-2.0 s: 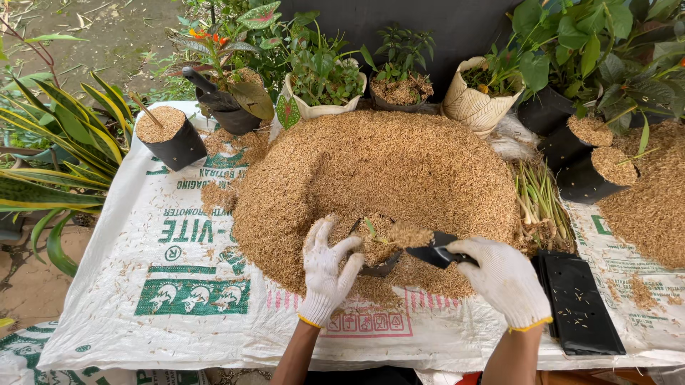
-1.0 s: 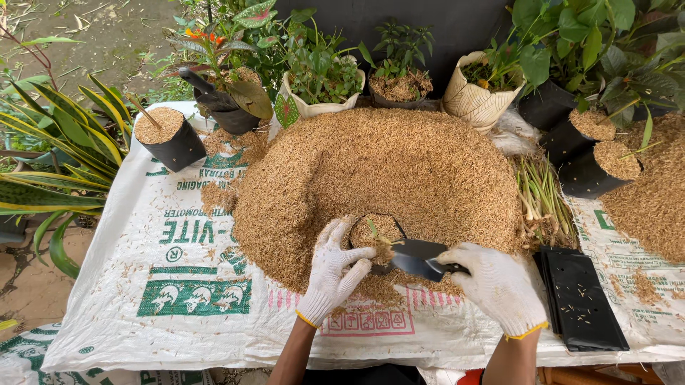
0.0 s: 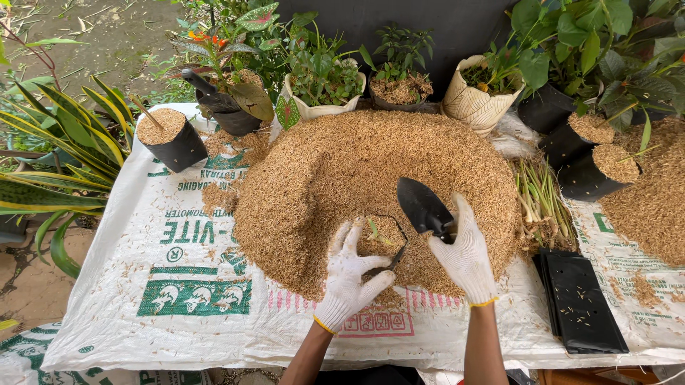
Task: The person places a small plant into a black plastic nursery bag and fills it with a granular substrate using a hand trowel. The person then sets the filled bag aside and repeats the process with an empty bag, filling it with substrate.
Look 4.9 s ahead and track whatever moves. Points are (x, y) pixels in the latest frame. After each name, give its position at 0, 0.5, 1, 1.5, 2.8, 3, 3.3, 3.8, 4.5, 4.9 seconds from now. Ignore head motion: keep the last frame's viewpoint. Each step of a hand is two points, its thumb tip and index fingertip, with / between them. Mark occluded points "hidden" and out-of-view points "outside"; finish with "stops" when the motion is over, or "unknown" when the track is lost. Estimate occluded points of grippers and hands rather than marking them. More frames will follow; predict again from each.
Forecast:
black hand trowel: (427, 212) (446, 226) (424, 205) (443, 213) (415, 213) (427, 214) (433, 219) (442, 224) (436, 247) (437, 252)
left hand: (393, 273)/(389, 262) (378, 251)/(375, 235) (373, 239)/(371, 230) (365, 228)/(370, 212) (369, 222)/(367, 204) (366, 222)/(365, 206) (366, 223)/(363, 202) (370, 233)/(364, 207) (374, 238)/(362, 209) (370, 243)/(357, 210)
right hand: (434, 238)/(451, 195) (399, 219)/(416, 207) (396, 201)/(397, 185) (404, 197)/(410, 202) (385, 210)/(389, 213) (395, 209)/(395, 216) (397, 211)/(392, 218) (403, 214)/(413, 212) (399, 230)/(411, 234) (396, 238)/(413, 238)

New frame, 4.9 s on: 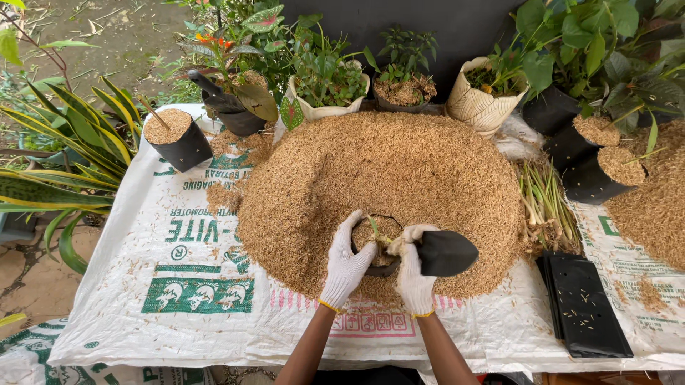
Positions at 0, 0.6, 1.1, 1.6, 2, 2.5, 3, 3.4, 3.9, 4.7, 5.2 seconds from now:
black hand trowel: (439, 252) (446, 245) (440, 233) (442, 215) (418, 209) (434, 210) (435, 215) (446, 225) (427, 263) (435, 262) (507, 261)
left hand: (372, 242)/(360, 210) (372, 242)/(360, 211) (367, 234)/(356, 209) (363, 226)/(358, 205) (365, 230)/(357, 208) (369, 222)/(366, 200) (373, 220)/(373, 202) (373, 240)/(369, 208) (374, 236)/(370, 210) (373, 249)/(361, 217) (362, 254)/(352, 223)
right hand: (399, 238)/(415, 238) (414, 227)/(420, 231) (405, 215)/(412, 215) (400, 200)/(408, 204) (377, 208)/(375, 213) (397, 205)/(405, 203) (398, 203)/(395, 203) (402, 215)/(411, 198) (410, 232)/(406, 237) (408, 246)/(407, 253) (469, 223)/(461, 232)

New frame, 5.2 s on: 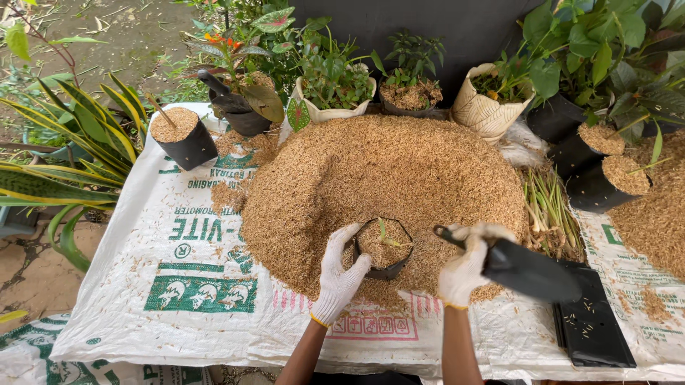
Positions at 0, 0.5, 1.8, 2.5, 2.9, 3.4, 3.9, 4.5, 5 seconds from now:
black hand trowel: (514, 266) (416, 231) (398, 202) (407, 224) (435, 247) (398, 260) (441, 262) (431, 238) (425, 270)
left hand: (367, 256)/(358, 225) (379, 288)/(351, 233) (378, 281)/(353, 235) (379, 283)/(353, 233) (376, 278)/(374, 260) (366, 279)/(365, 254) (367, 264)/(367, 246) (372, 247)/(377, 230) (369, 272)/(380, 261)
right hand: (476, 227)/(468, 236) (419, 254)/(418, 246) (427, 213)/(418, 214) (444, 236)/(434, 233) (477, 256)/(461, 258) (433, 259)/(434, 281) (485, 271)/(473, 270) (468, 249)/(464, 241) (467, 274)/(455, 273)

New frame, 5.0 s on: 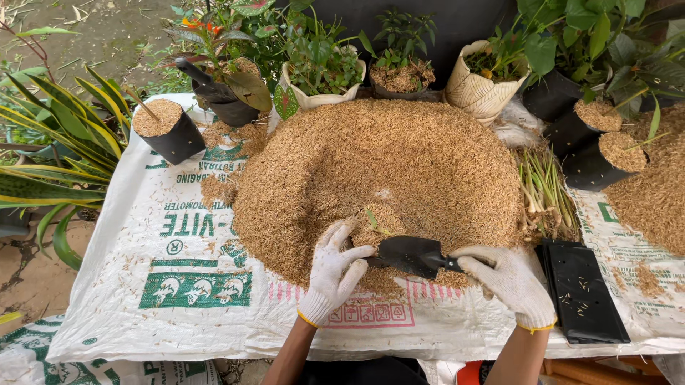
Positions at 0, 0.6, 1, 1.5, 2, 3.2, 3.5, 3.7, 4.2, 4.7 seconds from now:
black hand trowel: (420, 258) (432, 250) (442, 224) (465, 180) (481, 216) (430, 191) (433, 189) (439, 208) (438, 200) (441, 216)
left hand: (362, 263)/(373, 250) (357, 249)/(369, 233) (358, 248)/(365, 230) (374, 237)/(375, 207) (368, 241)/(370, 215) (369, 209)/(366, 184) (370, 206)/(368, 179) (368, 219)/(368, 194) (368, 220)/(369, 201) (372, 225)/(365, 199)
right hand: (462, 261)/(450, 259) (472, 256)/(460, 255) (477, 250)/(468, 240) (446, 219)/(454, 199) (430, 207)/(447, 196) (394, 185)/(401, 185) (395, 183)/(392, 183) (401, 200)/(402, 205) (397, 197)/(401, 194) (398, 209)/(404, 199)

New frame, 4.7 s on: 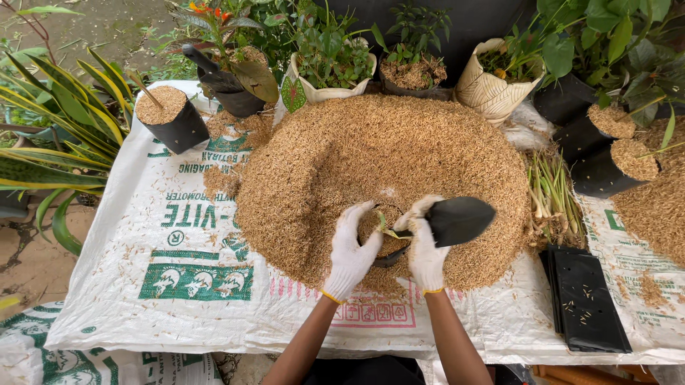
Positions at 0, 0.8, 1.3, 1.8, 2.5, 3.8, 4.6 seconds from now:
black hand trowel: (451, 222) (471, 255) (433, 234) (417, 211) (405, 189) (425, 267) (430, 270)
left hand: (378, 228)/(373, 201) (377, 244)/(362, 217) (390, 268)/(343, 216) (334, 237)/(315, 207) (317, 207)/(338, 187) (344, 260)/(361, 244) (359, 264)/(376, 250)
right hand: (407, 213)/(414, 203) (427, 227)/(443, 224) (417, 248)/(424, 240) (425, 225)/(429, 226) (417, 203)/(425, 210) (447, 277)/(457, 292) (454, 279)/(459, 289)

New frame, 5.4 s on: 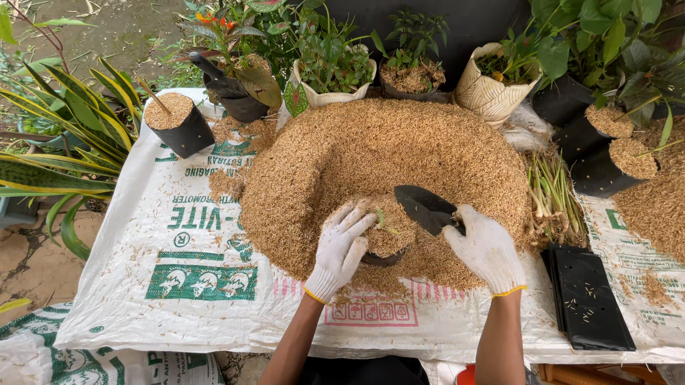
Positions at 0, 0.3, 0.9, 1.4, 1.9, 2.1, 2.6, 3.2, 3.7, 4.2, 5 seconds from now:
black hand trowel: (432, 213) (416, 211) (401, 213) (429, 246) (390, 252) (386, 246) (395, 254) (424, 229) (408, 224) (430, 218) (377, 203)
left hand: (365, 238)/(376, 212) (363, 223)/(378, 200) (372, 203)/(384, 208) (366, 233)/(374, 226) (354, 236)/(368, 230) (360, 238)/(379, 233) (362, 236)/(379, 234) (375, 207)/(377, 187) (394, 207)/(400, 193) (341, 219)/(343, 205) (367, 216)/(370, 210)
right hand: (441, 229)/(452, 222) (430, 227)/(429, 194) (408, 228)/(400, 211) (440, 262)/(430, 240) (404, 261)/(389, 246) (400, 251)/(383, 240) (406, 262)/(391, 248) (430, 250)/(420, 229) (412, 252)/(404, 231) (432, 247)/(441, 205) (396, 197)/(390, 183)

